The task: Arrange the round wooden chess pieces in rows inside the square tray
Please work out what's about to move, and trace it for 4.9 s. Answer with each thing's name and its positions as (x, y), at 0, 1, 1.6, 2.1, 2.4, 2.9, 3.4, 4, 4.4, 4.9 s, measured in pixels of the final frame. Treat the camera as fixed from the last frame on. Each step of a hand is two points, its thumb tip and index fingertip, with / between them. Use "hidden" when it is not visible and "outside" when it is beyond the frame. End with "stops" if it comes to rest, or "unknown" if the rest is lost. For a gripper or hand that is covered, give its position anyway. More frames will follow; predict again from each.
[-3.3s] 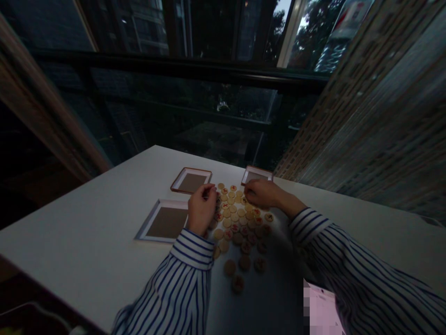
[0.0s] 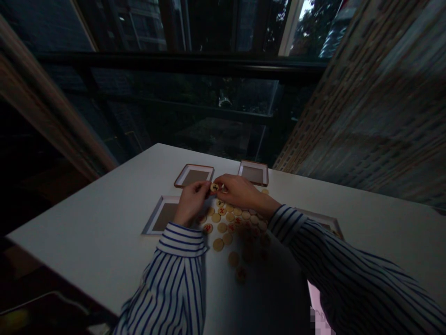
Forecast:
left hand: (210, 182)/(212, 185) (201, 181)/(204, 179) (211, 185)/(213, 183) (212, 185)/(214, 183) (213, 185)/(215, 183) (215, 187)/(218, 185) (229, 195)/(230, 186) (230, 194)/(230, 185) stops
right hand: (216, 192)/(213, 185) (231, 192)/(228, 192) (239, 195)/(234, 197) unknown

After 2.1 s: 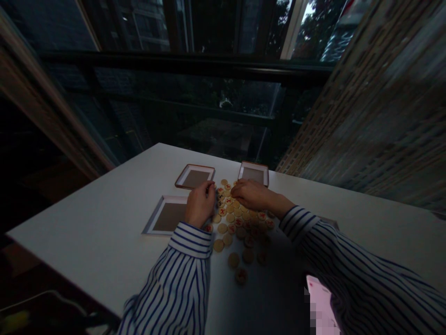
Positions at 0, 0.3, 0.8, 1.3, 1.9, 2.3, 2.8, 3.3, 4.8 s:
round wooden chess piece with black character: hidden hidden hidden (231, 187) (230, 190) (232, 188) (231, 189) (235, 191) (323, 222)
left hand: (214, 186)/(216, 184) (215, 186)/(216, 183) (217, 188)/(219, 185) (230, 196)/(231, 187) (231, 195)/(231, 186) (233, 193)/(230, 185) (233, 192)/(229, 184) (236, 194)/(234, 186) (330, 225)/(325, 215)

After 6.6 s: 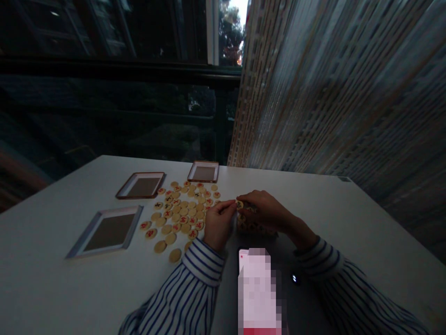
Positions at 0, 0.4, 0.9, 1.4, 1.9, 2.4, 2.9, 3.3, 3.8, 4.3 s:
left hand: (238, 205)/(238, 202) (235, 205)/(236, 202) (234, 209)/(239, 204) (235, 212)/(240, 206) (234, 213)/(240, 206) (233, 212)/(240, 206) (233, 213)/(239, 206) (233, 212)/(239, 206) (232, 210)/(237, 204) (237, 212)/(241, 206)
right hand: (241, 211)/(236, 201) (245, 207)/(240, 198) (246, 208)/(242, 202) (243, 209)/(241, 206) (243, 210)/(241, 207) (244, 209)/(240, 208) (244, 210)/(240, 210) (245, 210)/(241, 210) (248, 197)/(243, 196) (251, 197)/(245, 196)

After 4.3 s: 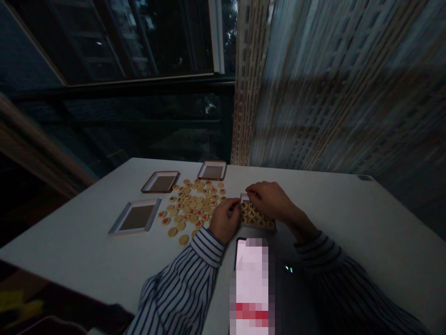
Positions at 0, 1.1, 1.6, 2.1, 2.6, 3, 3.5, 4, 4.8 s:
round wooden chess piece with red character: hidden hidden hidden hidden (195, 184) (190, 176) stops
left hand: (237, 207)/(242, 202) (184, 168)/(186, 168) (182, 183)/(186, 182) unknown
right hand: (250, 193)/(246, 193) (223, 183)/(221, 183) (202, 178)/(203, 181) (200, 179)/(201, 181) (200, 180)/(201, 180) (200, 177)/(201, 179) (196, 176)/(194, 171) (192, 178)/(190, 179) (189, 178)/(188, 173)

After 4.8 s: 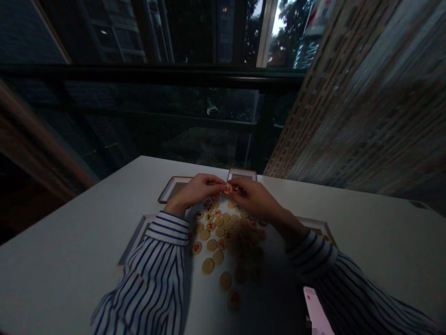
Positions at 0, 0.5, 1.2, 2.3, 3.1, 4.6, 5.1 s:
round wooden chess piece with red character: (228, 189) (224, 193) (221, 200) hidden (221, 200) hidden hidden
round wooden chess piece: hidden hidden hidden (213, 197) (217, 183) (212, 194) hidden
left hand: (227, 188)/(227, 189) (219, 189)/(218, 188) (204, 187)/(205, 185) (204, 185)/(206, 182) (215, 185)/(218, 184) (209, 192)/(209, 194) (209, 192)/(209, 190)
right hand: (231, 192)/(226, 185) (225, 195)/(223, 192) (221, 202)/(221, 199) (216, 200)/(213, 198) (218, 183)/(217, 184) (218, 201)/(216, 203) (215, 201)/(216, 202)

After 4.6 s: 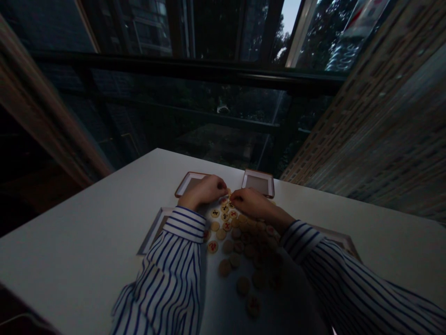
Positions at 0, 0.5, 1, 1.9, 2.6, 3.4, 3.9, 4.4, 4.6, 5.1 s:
round wooden chess piece with black character: hidden hidden hidden hidden (245, 195) (248, 197) (249, 196) (260, 196) (264, 200) (279, 213)
left hand: (226, 192)/(226, 193) (227, 192)/(226, 190) (226, 191)/(225, 189) (231, 193)/(230, 191) (235, 192)/(238, 189) (246, 197)/(247, 198) (248, 197)/(246, 200) (260, 198)/(254, 201) (264, 201)/(258, 204) (280, 215)/(272, 217)
right hand: (234, 202)/(231, 204) (232, 202)/(231, 202) (234, 201)/(234, 203) (246, 207)/(250, 206) (249, 196)/(248, 198) (250, 193)/(248, 197) (270, 191)/(265, 193) (300, 204)/(292, 203) (313, 207)/(303, 206) (339, 220)/(326, 217)

